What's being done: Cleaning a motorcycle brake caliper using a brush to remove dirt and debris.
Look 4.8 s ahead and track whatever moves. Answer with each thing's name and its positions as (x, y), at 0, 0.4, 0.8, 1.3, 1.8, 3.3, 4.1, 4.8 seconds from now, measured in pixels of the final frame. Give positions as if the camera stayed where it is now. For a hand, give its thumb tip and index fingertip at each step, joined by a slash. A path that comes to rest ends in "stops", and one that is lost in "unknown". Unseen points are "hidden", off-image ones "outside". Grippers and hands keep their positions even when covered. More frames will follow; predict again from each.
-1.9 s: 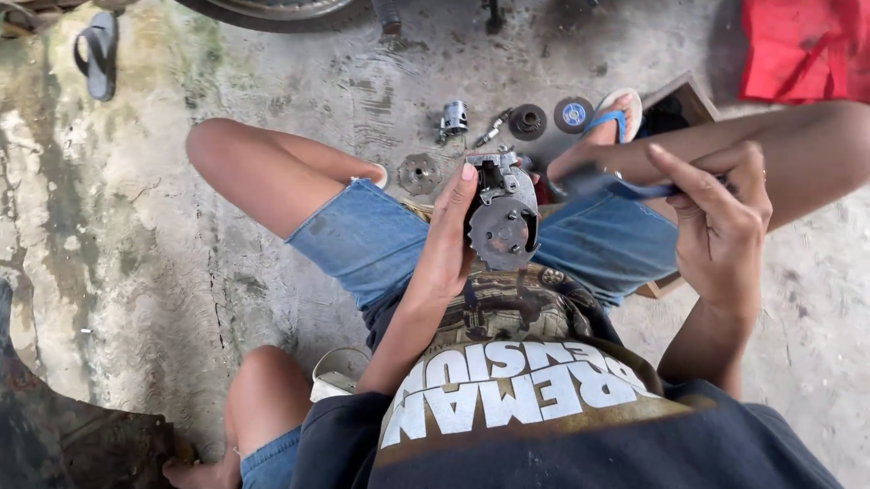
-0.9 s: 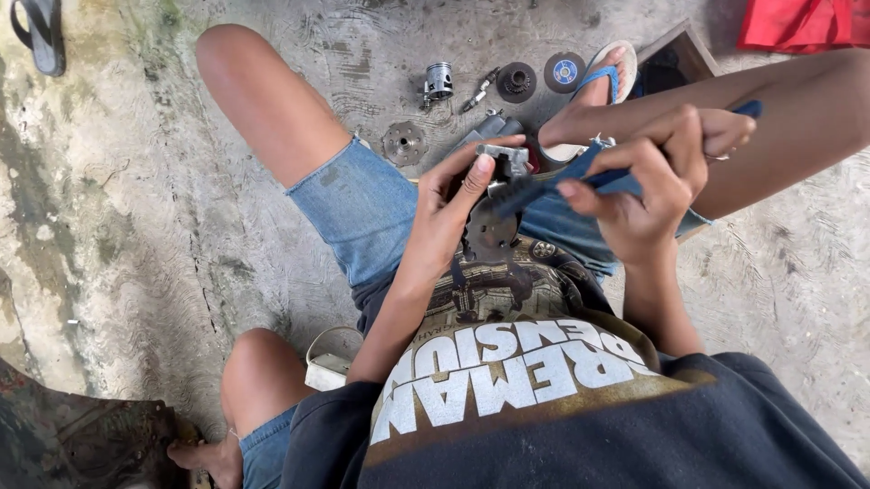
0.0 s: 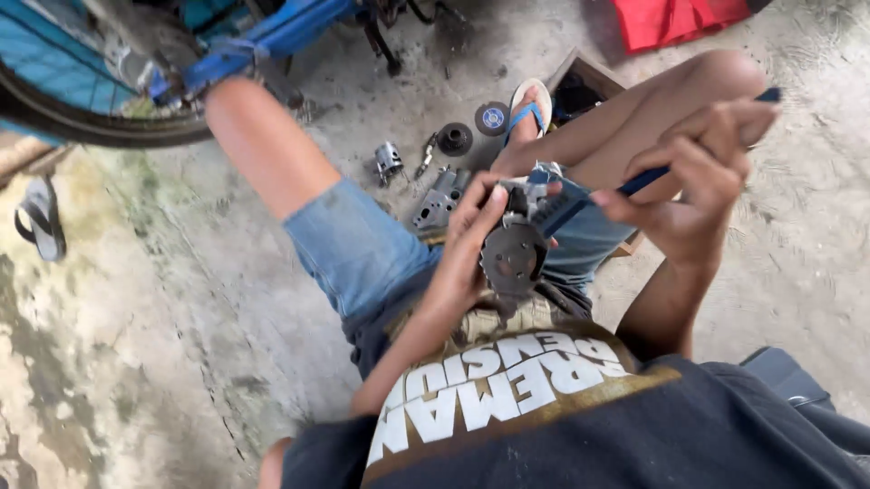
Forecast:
grey metal brake caliper with toothed disc: (515, 244) (521, 246) (502, 243) (502, 251) (495, 254) (495, 240) stops
blue-handled wire brush: (636, 183) (621, 197) (601, 182) (612, 197) (634, 211) (620, 162) (594, 179) (623, 130)
left hand: (497, 190)/(515, 189) (507, 191)/(548, 188) (470, 193)/(524, 189) (463, 195)/(512, 198) (470, 196)/(511, 207) (465, 191)/(504, 210) (462, 193)/(500, 209) (507, 237)/(511, 196)
right hand: (581, 187)/(629, 170) (598, 205)/(619, 194) (554, 190)/(593, 191) (568, 213)/(609, 201) (630, 226)/(676, 186) (559, 157)/(619, 170) (557, 165)/(612, 172) (584, 123)/(620, 129)

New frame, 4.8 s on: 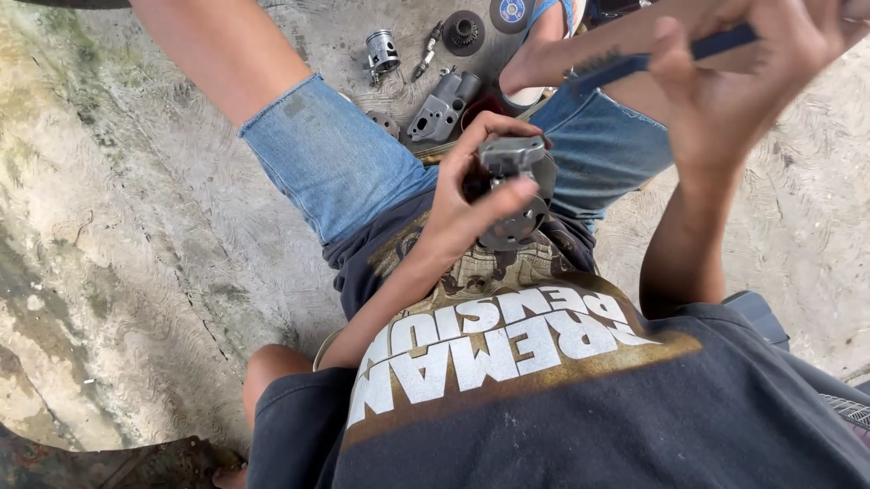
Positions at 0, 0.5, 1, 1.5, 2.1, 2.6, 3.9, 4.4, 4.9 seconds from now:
grey metal brake caliper with toothed disc: (514, 187) (526, 202) (509, 205) (471, 161) (497, 157) (528, 161) (505, 93) (496, 111) (516, 142)
blue-handled wire brush: (700, 50) (671, 167) (636, 146) (489, 179) (602, 104) (629, 79) (586, 114) (615, 150) (668, 198)
left hand: (531, 190)/(539, 135) (564, 196)/(550, 145) (534, 202)/(525, 147) (495, 153)/(446, 86) (519, 148)/(478, 123) (528, 156)/(541, 110) (491, 129)/(441, 57) (545, 157)/(454, 37) (522, 160)/(501, 82)
right hand: (650, 37)/(693, 49) (646, 148)/(691, 148) (609, 144)/(651, 136) (416, 217)/(452, 172) (535, 85)/(612, 74) (587, 73)/(635, 60) (550, 107)/(537, 130) (552, 149)/(541, 172) (580, 189)/(541, 185)

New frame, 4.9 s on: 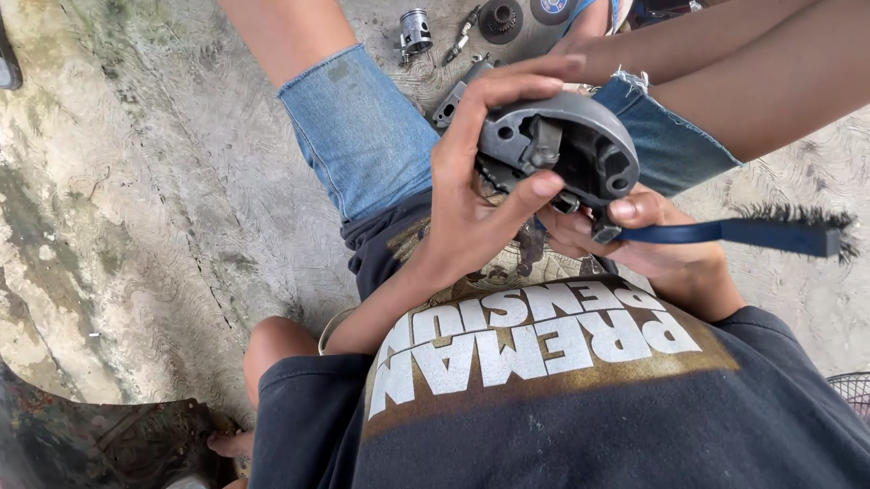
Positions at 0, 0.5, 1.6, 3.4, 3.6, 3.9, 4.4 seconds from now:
grey metal brake caliper with toothed disc: (557, 153) (552, 193) (494, 159) (480, 157) (489, 159) (479, 164) (468, 108)
blue-handled wire brush: (714, 231) (720, 261) (748, 145) (778, 151) (712, 174) (701, 119) (807, 107)
left hand: (565, 176)/(554, 88) (444, 186)/(554, 94) (421, 122)/(518, 97) (422, 132)/(474, 106) (432, 133)/(482, 109) (422, 137)/(468, 109) (393, 102)/(450, 75)
right hand: (618, 210)/(574, 200) (627, 247)/(587, 248) (805, 178)/(801, 153) (802, 184)/(801, 158) (777, 204)/(716, 156) (716, 127)/(741, 74) (810, 104)/(836, 27)

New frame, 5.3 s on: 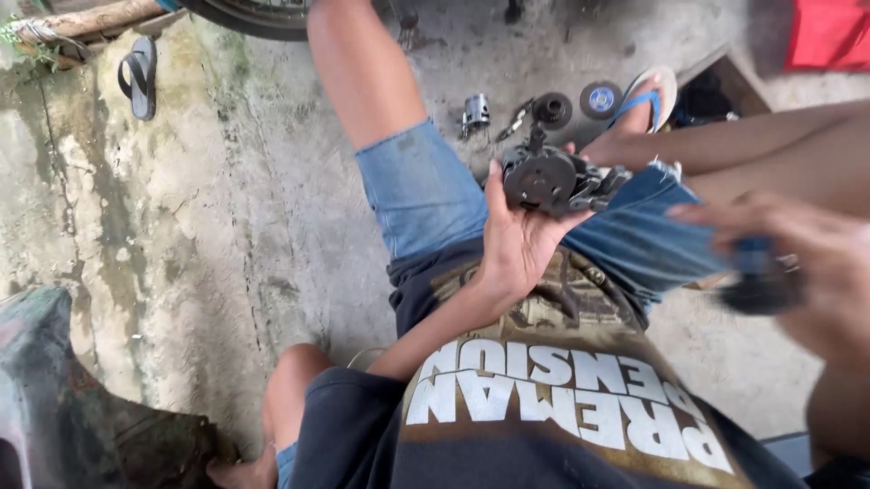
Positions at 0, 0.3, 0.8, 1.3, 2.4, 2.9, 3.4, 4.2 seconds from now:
grey metal brake caliper with toothed disc: (555, 181) (550, 165) (533, 152) (509, 145) (501, 148) (506, 160) (527, 167) (525, 169)
blue-handled wire brush: (754, 265) (650, 173) (779, 122) (632, 190) (590, 206) (627, 190) (521, 209) (500, 209)
left hand: (493, 162)/(548, 147) (484, 151)/(539, 142) (476, 150)/(519, 129) (456, 156)/(463, 116) (433, 164)/(449, 109) (435, 170)/(453, 106) (472, 187)/(464, 123) (447, 181)/(478, 122)
right hand: (787, 256)/(748, 237) (658, 211)/(650, 190) (796, 155)/(765, 142) (657, 206)/(646, 193) (608, 239)/(593, 203) (649, 233)/(622, 204) (524, 217)/(557, 150) (500, 206)/(561, 153)

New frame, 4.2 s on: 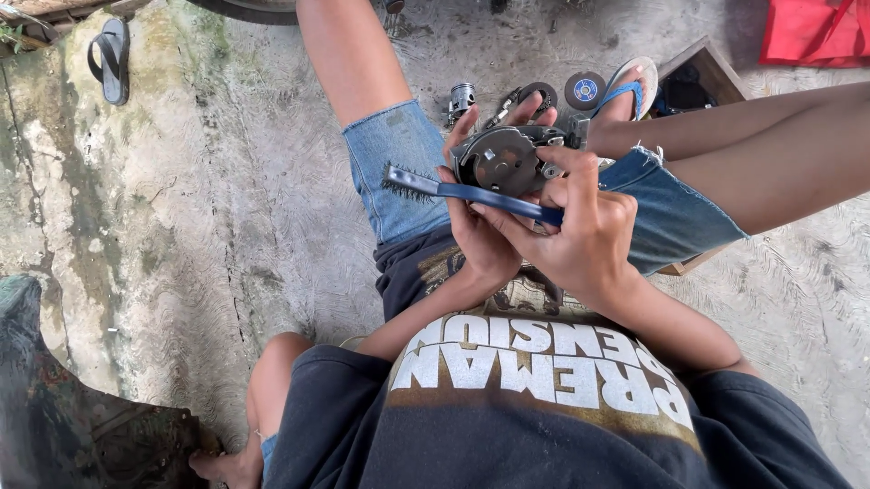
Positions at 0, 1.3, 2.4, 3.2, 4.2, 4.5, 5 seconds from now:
grey metal brake caliper with toothed disc: (515, 159) (519, 151) (508, 140) (550, 166) (568, 172) (568, 175) (586, 194)
blue-handled wire brush: (489, 198) (507, 229) (646, 244) (650, 208) (655, 210) (650, 207) (691, 249)
left hand: (435, 168)/(469, 109) (441, 156)/(481, 126) (499, 161)/(465, 120) (489, 176)/(506, 133) (513, 175)/(532, 137) (511, 177)/(534, 140) (527, 212)/(562, 163)
right hand: (489, 196)/(552, 142) (525, 234)/(576, 167) (688, 235)/(694, 222) (671, 201)/(699, 207) (693, 165)/(750, 214) (681, 195)/(713, 171) (769, 221)/(755, 219)

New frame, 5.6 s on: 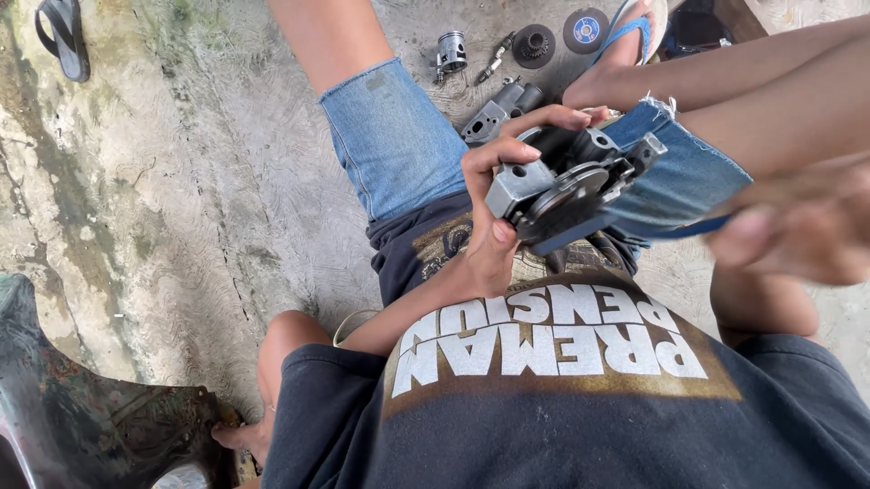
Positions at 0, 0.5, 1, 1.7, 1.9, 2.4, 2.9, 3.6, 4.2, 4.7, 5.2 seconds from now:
grey metal brake caliper with toothed disc: (565, 185) (566, 188) (565, 182) (554, 166) (561, 166) (560, 164) (569, 171) (556, 157) (565, 157) (571, 164) (571, 170)
blue-handled wire brush: (673, 230) (660, 231) (666, 213) (682, 165) (689, 162) (665, 184) (636, 190) (659, 146) (629, 191) (631, 194) (645, 192)
left hand: (513, 218)/(536, 152) (513, 223)/(538, 156) (519, 219)/(541, 152) (514, 198)/(530, 136) (517, 198)/(540, 134) (516, 182)/(531, 126) (524, 176)/(548, 124) (510, 160)/(526, 115) (510, 157)/(534, 118) (528, 161)/(545, 122) (522, 163)/(545, 132)
right hand: (781, 196)/(785, 188) (771, 181)/(797, 187) (785, 149)/(810, 142) (762, 120)/(763, 116) (737, 139)/(786, 172) (693, 139)/(726, 139) (655, 127)/(690, 146) (719, 93)/(725, 131) (672, 158)/(697, 155) (659, 157)/(700, 153) (692, 142)/(720, 150)

